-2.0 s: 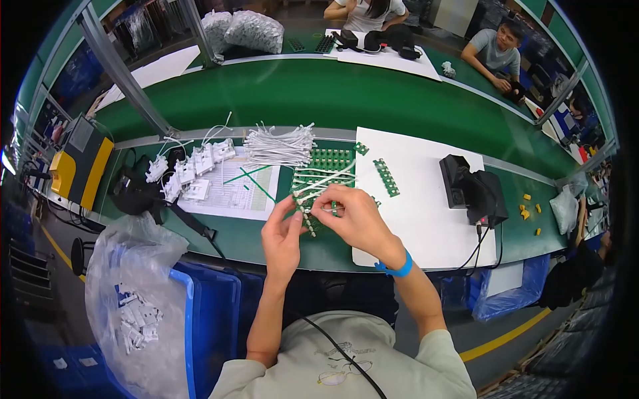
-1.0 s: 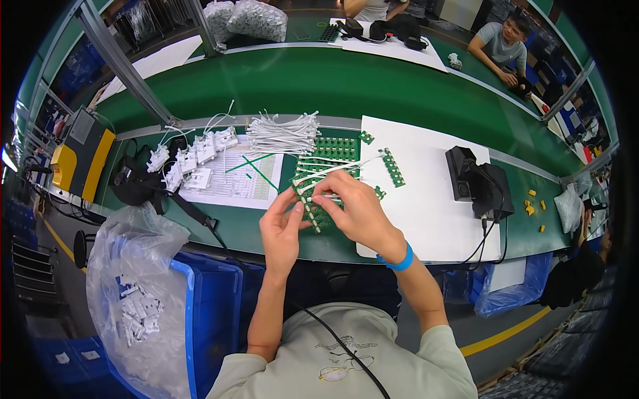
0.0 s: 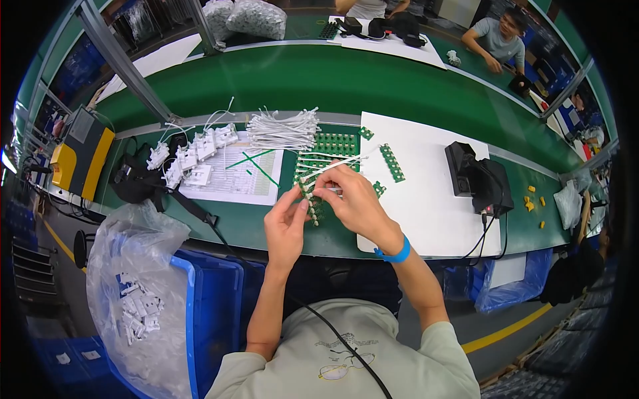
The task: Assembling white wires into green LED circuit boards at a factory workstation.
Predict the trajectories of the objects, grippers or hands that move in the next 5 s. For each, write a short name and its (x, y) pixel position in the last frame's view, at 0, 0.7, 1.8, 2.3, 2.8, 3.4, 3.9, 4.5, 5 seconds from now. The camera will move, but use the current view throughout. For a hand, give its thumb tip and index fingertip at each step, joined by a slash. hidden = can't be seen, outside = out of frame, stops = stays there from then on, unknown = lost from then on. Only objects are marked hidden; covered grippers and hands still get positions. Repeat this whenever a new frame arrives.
green circuit board strip with wires: (310, 202) (301, 204) (283, 206) (238, 215) (243, 208) (246, 201) (254, 190) (259, 186) (264, 180)
white wire: (333, 190) (321, 194) (302, 192) (251, 185) (253, 178) (259, 166) hidden hidden hidden
white wire: hidden hidden hidden hidden (266, 115) (271, 97) (264, 149) (300, 195) (304, 190)
left hand: (305, 202)/(301, 183) (293, 201)/(289, 183) (278, 204)/(276, 186) (227, 216)/(228, 205) (233, 211)/(235, 200) (236, 204)/(239, 193) (246, 195)/(241, 182) (259, 199)/(248, 180) (262, 193)/(254, 173)
right hand: (320, 192)/(321, 186) (304, 192)/(307, 191) (286, 197)/(294, 191) (268, 124)/(266, 117) (270, 112)/(274, 110) (266, 99)/(275, 97) (264, 153)/(255, 146) (270, 189)/(273, 184) (275, 184)/(279, 178)

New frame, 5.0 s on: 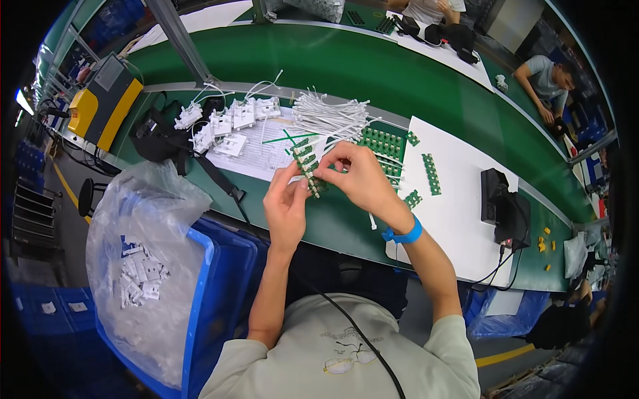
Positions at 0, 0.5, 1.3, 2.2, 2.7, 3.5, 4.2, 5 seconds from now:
green circuit board strip with wires: (309, 168) (320, 174) (262, 188) (293, 162) (308, 171) (311, 174) (313, 172) (239, 178)
white wire: (349, 187) (358, 192) (289, 164) hidden hidden hidden hidden hidden
white wire: hidden hidden hidden (341, 172) (348, 182) (347, 186) (346, 180) (269, 158)
left hand: (304, 180)/(299, 157) (316, 181)/(313, 157) (255, 193)/(260, 191) (292, 176)/(294, 169) (307, 187)/(309, 177) (309, 191)/(310, 181) (314, 190)/(315, 179) (241, 193)/(236, 185)
right hand: (320, 174)/(324, 168) (330, 174)/(336, 170) (313, 115)/(314, 111) (330, 170)/(330, 167) (329, 184)/(331, 179) (329, 191)/(334, 188) (326, 186)/(337, 181) (298, 112)/(301, 110)

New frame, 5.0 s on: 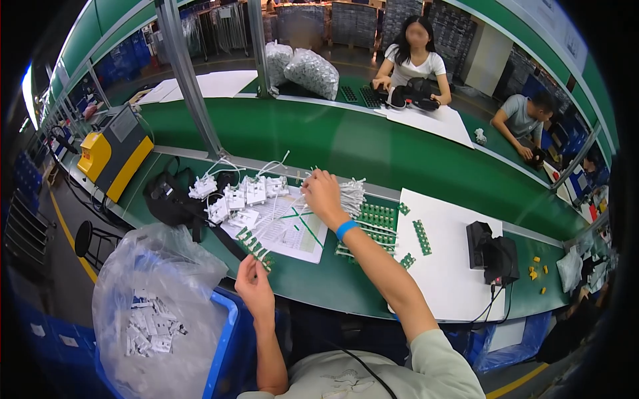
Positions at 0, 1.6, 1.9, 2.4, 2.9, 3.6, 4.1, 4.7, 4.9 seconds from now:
green circuit board strip with wires: (256, 248) (344, 226) (348, 225) (348, 228) (345, 227) stops
left hand: (257, 261)/(252, 254) (340, 245)/(336, 231) (351, 251)/(344, 230) (350, 252)/(342, 233) (346, 250)/(339, 232) stops
right hand: (304, 190)/(306, 188) (363, 246)/(365, 242) (364, 245)/(365, 242) (363, 246)/(364, 242) (358, 240)/(361, 236) (352, 246)/(355, 244) (354, 244)/(359, 240) stops

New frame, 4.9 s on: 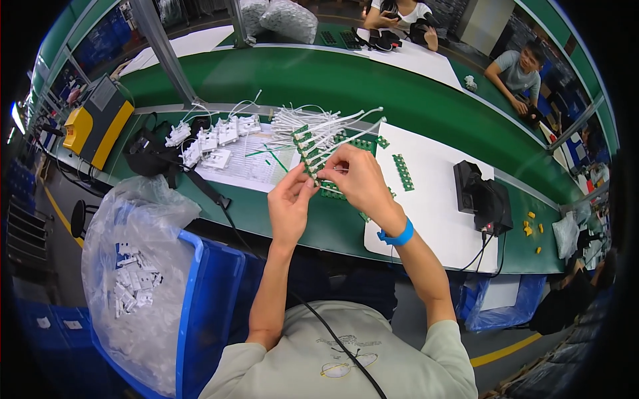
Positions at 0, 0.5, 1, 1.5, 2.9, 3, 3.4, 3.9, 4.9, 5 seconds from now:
green circuit board strip with wires: (309, 156) (235, 206) (220, 223) (230, 203) (282, 153) (286, 155) (295, 156) (302, 161) (306, 187) (308, 187)
white wire: (340, 171) (259, 188) (247, 197) (256, 181) (322, 139) (325, 141) (331, 142) hidden hidden hidden
white wire: hidden hidden (256, 152) (305, 98) (332, 164) (334, 164) (337, 172) (340, 173) (344, 197) (345, 198)
left hand: (309, 179)/(303, 161) (249, 221)/(238, 211) (236, 232)/(223, 223) (244, 215)/(233, 205) (296, 175)/(285, 154) (300, 177)/(288, 155) (306, 183)/(295, 157) (311, 187)/(302, 163) (319, 206)/(313, 187) (319, 205)/(313, 187)
right hand: (321, 172)/(332, 168) (286, 138)/(289, 135) (267, 151)/(270, 147) (304, 89)/(305, 91) (317, 167)/(316, 162) (319, 167)/(319, 162) (322, 178)/(324, 175) (322, 180)/(334, 174) (327, 201)/(335, 199) (328, 201)/(337, 200)

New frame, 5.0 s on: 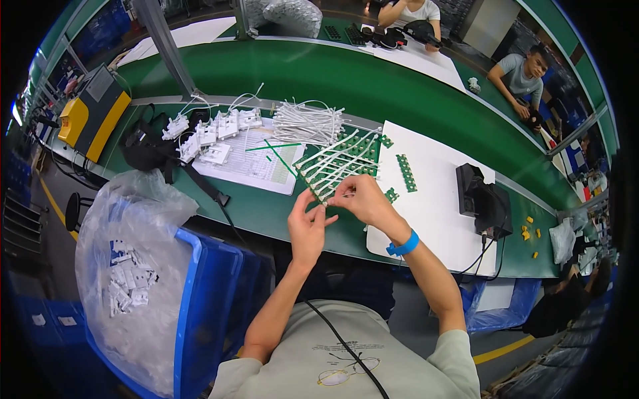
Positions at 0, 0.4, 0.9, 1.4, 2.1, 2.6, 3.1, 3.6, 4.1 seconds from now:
green circuit board strip with wires: (310, 186) (300, 178) (293, 149) (273, 158) stops
green circuit board strip: (390, 197) (390, 197) (390, 197) (390, 197) (390, 197) (402, 194) (363, 177) (242, 165) (225, 177)
white wire: (348, 198) (328, 204) (332, 170) (312, 181) (314, 181) (324, 180) (324, 180) hidden hidden
left hand: (321, 205)/(316, 185) (303, 196)/(299, 181) (286, 160)/(287, 153) (269, 166)/(267, 159) (280, 169)/(268, 156) (333, 189)/(333, 174) (339, 204)/(339, 200) (259, 189)/(261, 183) (245, 192)/(247, 185)
right hand: (331, 200)/(339, 199) (322, 209)/(328, 201) (378, 183)/(383, 169) (359, 186)/(363, 174) (395, 181)/(405, 166) (384, 203)/(395, 188) (371, 194)/(377, 188) (284, 193)/(287, 191) (307, 105)/(309, 103)

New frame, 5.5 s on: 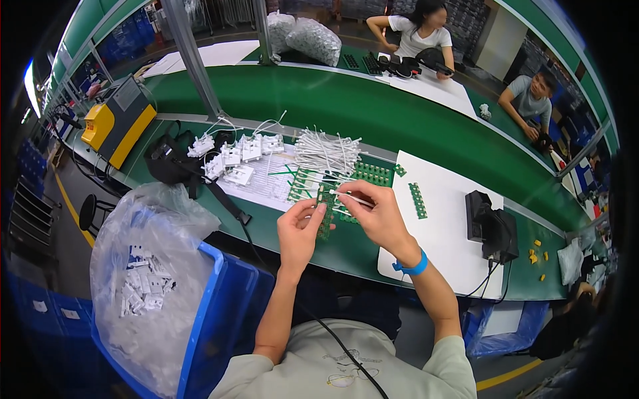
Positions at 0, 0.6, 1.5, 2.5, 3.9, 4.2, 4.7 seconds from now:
green circuit board strip: (326, 211) (336, 224) (340, 222) (310, 233) (319, 230) (335, 233) (369, 217)
white wire: (357, 199) (365, 205) (368, 207) (322, 206) (334, 201) (348, 204) (381, 189)
white wire: hidden hidden hidden hidden (413, 142) (418, 157) (411, 196)
left hand: (323, 205)/(323, 204) (337, 215)/(331, 199) (331, 209)/(332, 204) (299, 223)/(297, 214) (305, 217)/(304, 208) (323, 217)/(322, 207) (358, 202)/(358, 192)
right hand: (341, 199)/(340, 194) (349, 202)/(349, 196) (350, 208)/(355, 203) (316, 195)/(318, 193) (411, 144)/(406, 143) (414, 151)/(407, 147) (395, 188)/(395, 186)

